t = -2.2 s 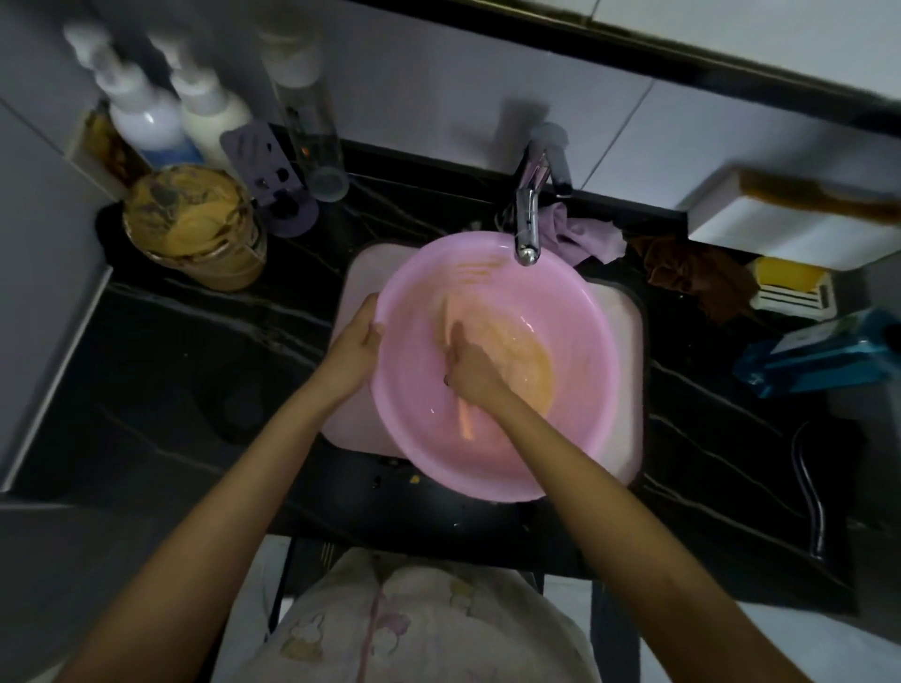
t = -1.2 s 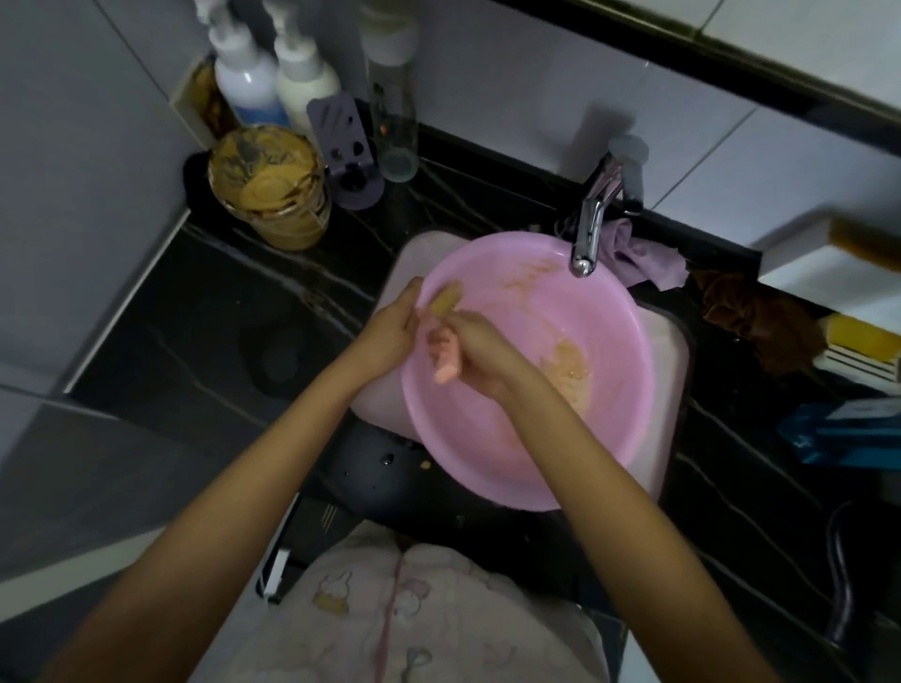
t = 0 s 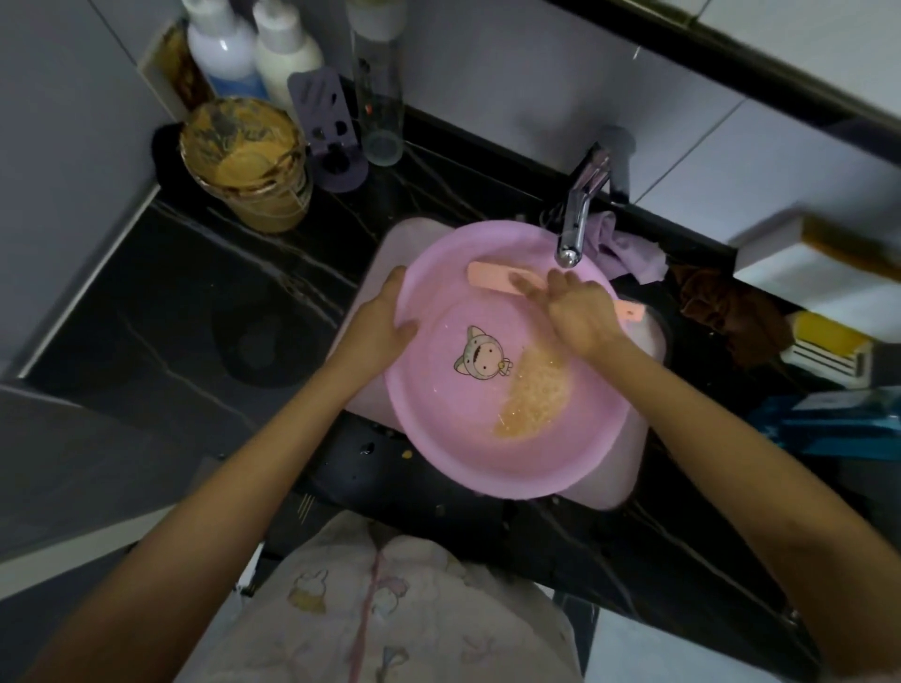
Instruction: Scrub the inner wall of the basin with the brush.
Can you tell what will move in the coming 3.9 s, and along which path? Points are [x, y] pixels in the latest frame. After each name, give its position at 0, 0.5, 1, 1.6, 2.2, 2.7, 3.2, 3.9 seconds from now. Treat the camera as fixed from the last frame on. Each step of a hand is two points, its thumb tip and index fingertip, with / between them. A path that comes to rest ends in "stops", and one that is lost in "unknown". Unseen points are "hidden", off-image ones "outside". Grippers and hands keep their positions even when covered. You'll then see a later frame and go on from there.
peach long-handled scrub brush: [555, 292] [602, 314] [554, 426] [503, 425] [508, 354] [654, 353] [647, 407] [473, 429]
left hand: [423, 313]/[425, 274] [416, 316]/[423, 267] [415, 315]/[423, 269] [415, 318]/[419, 266] [415, 320]/[416, 269] [420, 314]/[426, 270] [422, 317]/[426, 272] [435, 299]/[438, 271]
right hand: [560, 303]/[520, 267] [592, 308]/[561, 288] [547, 409]/[553, 386] [498, 419]/[496, 370] [508, 354]/[491, 304] [641, 350]/[615, 327] [638, 408]/[612, 383] [446, 399]/[444, 383]

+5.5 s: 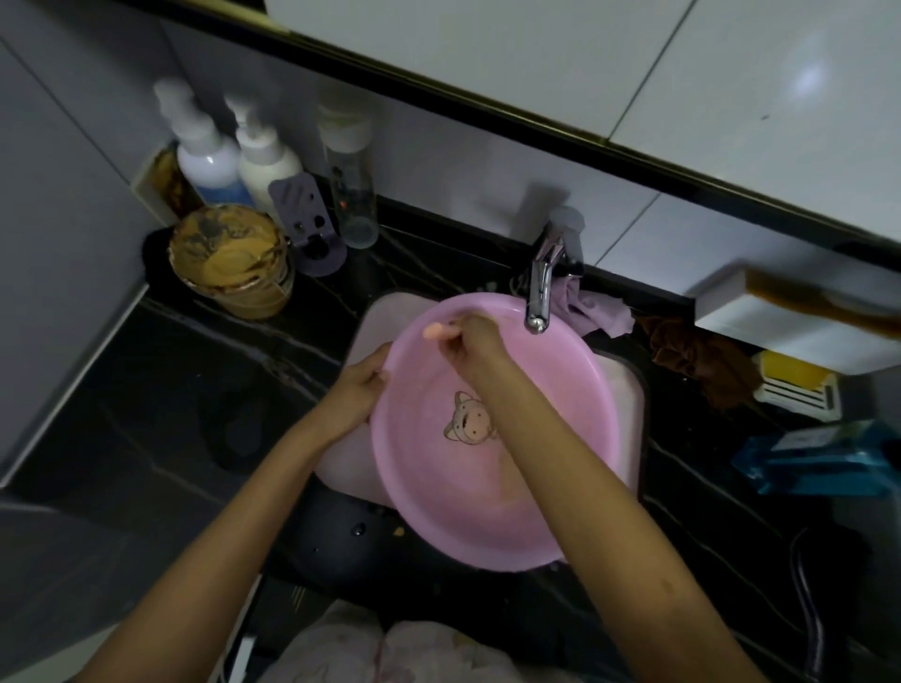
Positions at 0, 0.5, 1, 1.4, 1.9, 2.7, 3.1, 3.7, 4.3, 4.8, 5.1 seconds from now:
peach long-handled scrub brush: [459, 335] [468, 334] [477, 333] [500, 406] [597, 386] [587, 513] [484, 418] [548, 438] [493, 500] [588, 484] [469, 481]

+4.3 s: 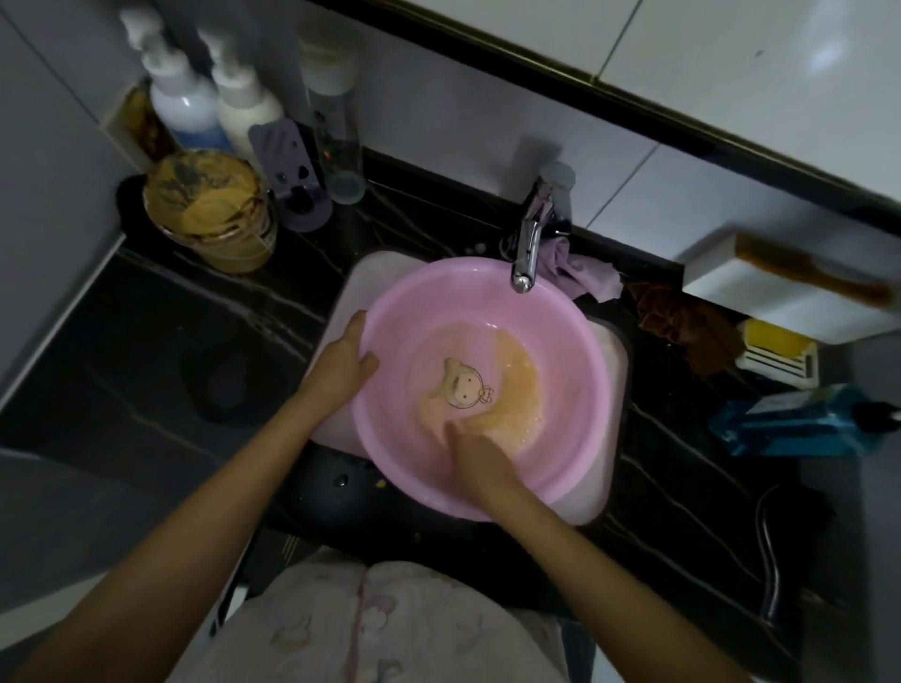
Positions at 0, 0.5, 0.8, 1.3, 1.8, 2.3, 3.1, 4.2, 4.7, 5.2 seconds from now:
peach long-handled scrub brush: [474, 458] [568, 443] [452, 439] [443, 410] [566, 473] [577, 458] [422, 375] [419, 381] [421, 362] [460, 318]
left hand: [381, 352]/[373, 311] [379, 355]/[374, 311] [381, 353]/[376, 312] [383, 358]/[378, 314] [396, 338]/[406, 296] [399, 334]/[414, 288] [388, 310]/[411, 291] [389, 342]/[400, 313] [394, 369]/[386, 312] [388, 369]/[395, 316]
right hand: [458, 450]/[453, 421] [554, 434]/[550, 405] [444, 437]/[430, 404] [434, 408]/[423, 366] [552, 468]/[543, 457] [564, 443]/[560, 434] [415, 354]/[392, 355] [419, 350]/[420, 316] [409, 360]/[418, 303] [450, 306]/[469, 259]

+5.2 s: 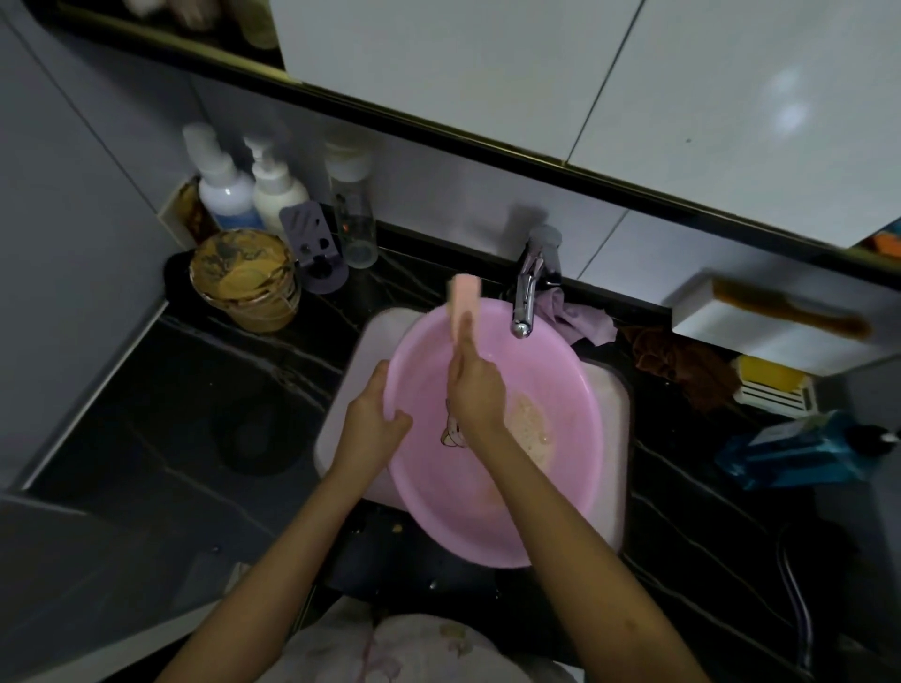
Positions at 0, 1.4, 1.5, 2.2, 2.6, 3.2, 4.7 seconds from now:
pink plastic basin: [493, 431] [479, 425] [480, 426] [475, 421] [479, 422] [479, 421] [486, 429]
peach long-handled scrub brush: [466, 363] [589, 449] [596, 492] [555, 527] [430, 531] [418, 532] [487, 500]
left hand: [402, 412]/[407, 363] [395, 422]/[392, 376] [395, 422]/[390, 374] [392, 425]/[385, 380] [377, 395]/[379, 373] [381, 392]/[380, 368] [396, 391]/[393, 363]
right hand: [457, 352]/[472, 309] [575, 433]/[589, 393] [578, 466]/[592, 449] [535, 521]/[531, 512] [413, 486]/[403, 496] [404, 498]/[396, 489] [478, 492]/[479, 477]

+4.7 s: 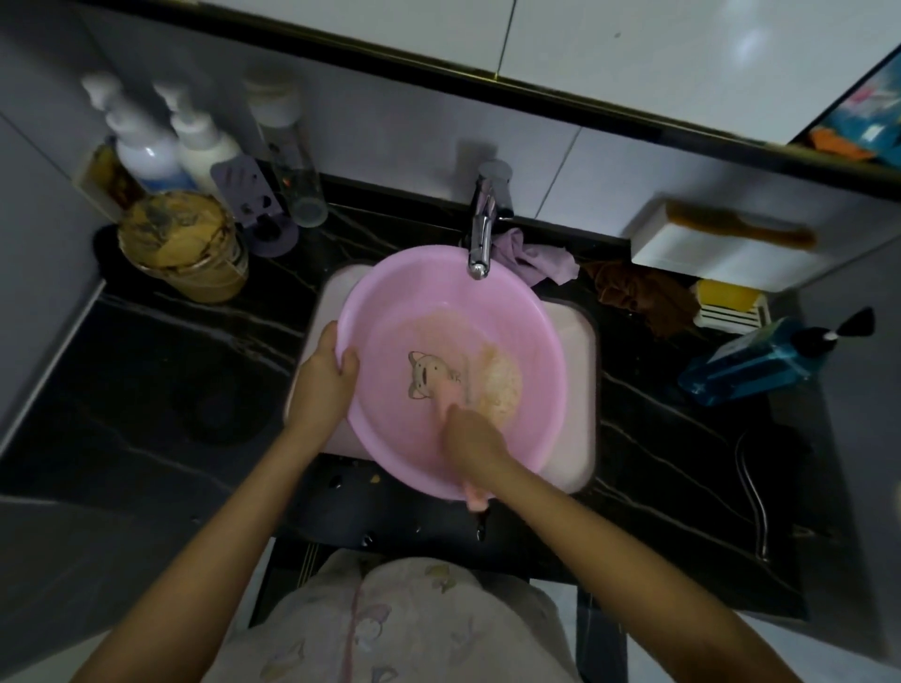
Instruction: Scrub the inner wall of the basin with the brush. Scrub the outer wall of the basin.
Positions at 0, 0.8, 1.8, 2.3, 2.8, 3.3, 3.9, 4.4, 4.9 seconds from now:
pink plastic basin: [452, 372] [444, 369] [445, 372] [449, 376] [518, 371] [583, 375] [459, 345] [464, 332] [462, 326]
peach long-handled scrub brush: [462, 442] [508, 346] [460, 471] [576, 418] [663, 352] [615, 291] [616, 341] [547, 335] [550, 366]
left hand: [357, 343]/[351, 316] [354, 340]/[351, 310] [345, 348]/[338, 323] [350, 393]/[319, 342] [420, 407]/[394, 361] [552, 443]/[557, 389] [414, 291]/[388, 327] [425, 271]/[397, 312] [421, 261]/[398, 295]
right hand: [452, 435]/[453, 422] [496, 345]/[483, 308] [447, 462]/[428, 436] [555, 414]/[573, 406] [617, 371]/[615, 354] [586, 280]/[618, 288] [600, 340]/[592, 287] [534, 319]/[543, 274] [542, 356]/[564, 312]

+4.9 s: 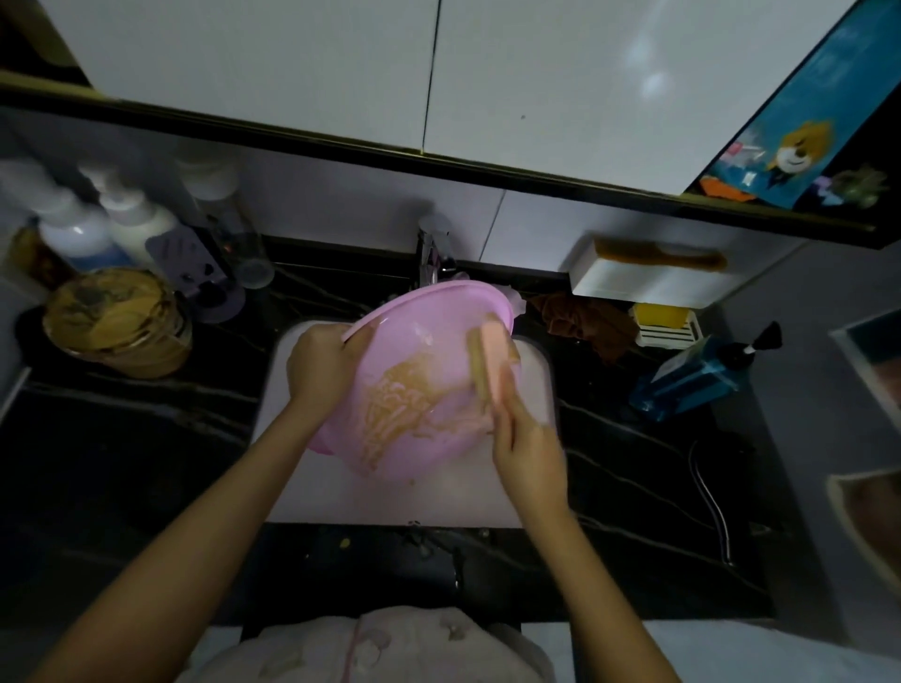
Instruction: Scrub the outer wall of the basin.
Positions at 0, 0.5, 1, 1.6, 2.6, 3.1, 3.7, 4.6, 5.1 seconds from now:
pink plastic basin: [417, 380] [416, 386] [423, 390] [426, 393] [423, 391] [425, 391] [417, 391] [414, 392] [424, 398]
peach long-handled scrub brush: [505, 411] [472, 429] [471, 480] [430, 507] [431, 494] [469, 443] [479, 437] [504, 401] [473, 444]
left hand: [369, 322]/[350, 355] [352, 325]/[342, 351] [360, 336]/[345, 362] [362, 341]/[343, 376] [360, 338]/[343, 367] [362, 342]/[342, 383] [348, 337]/[328, 371] [338, 332]/[336, 360] [368, 335]/[354, 380]
right hand: [497, 402]/[512, 357] [466, 418]/[486, 372] [480, 447]/[492, 422] [442, 483]/[451, 457] [446, 454]/[457, 446] [476, 427]/[500, 412] [486, 413]/[511, 380] [485, 389]/[500, 344] [455, 441]/[443, 396]

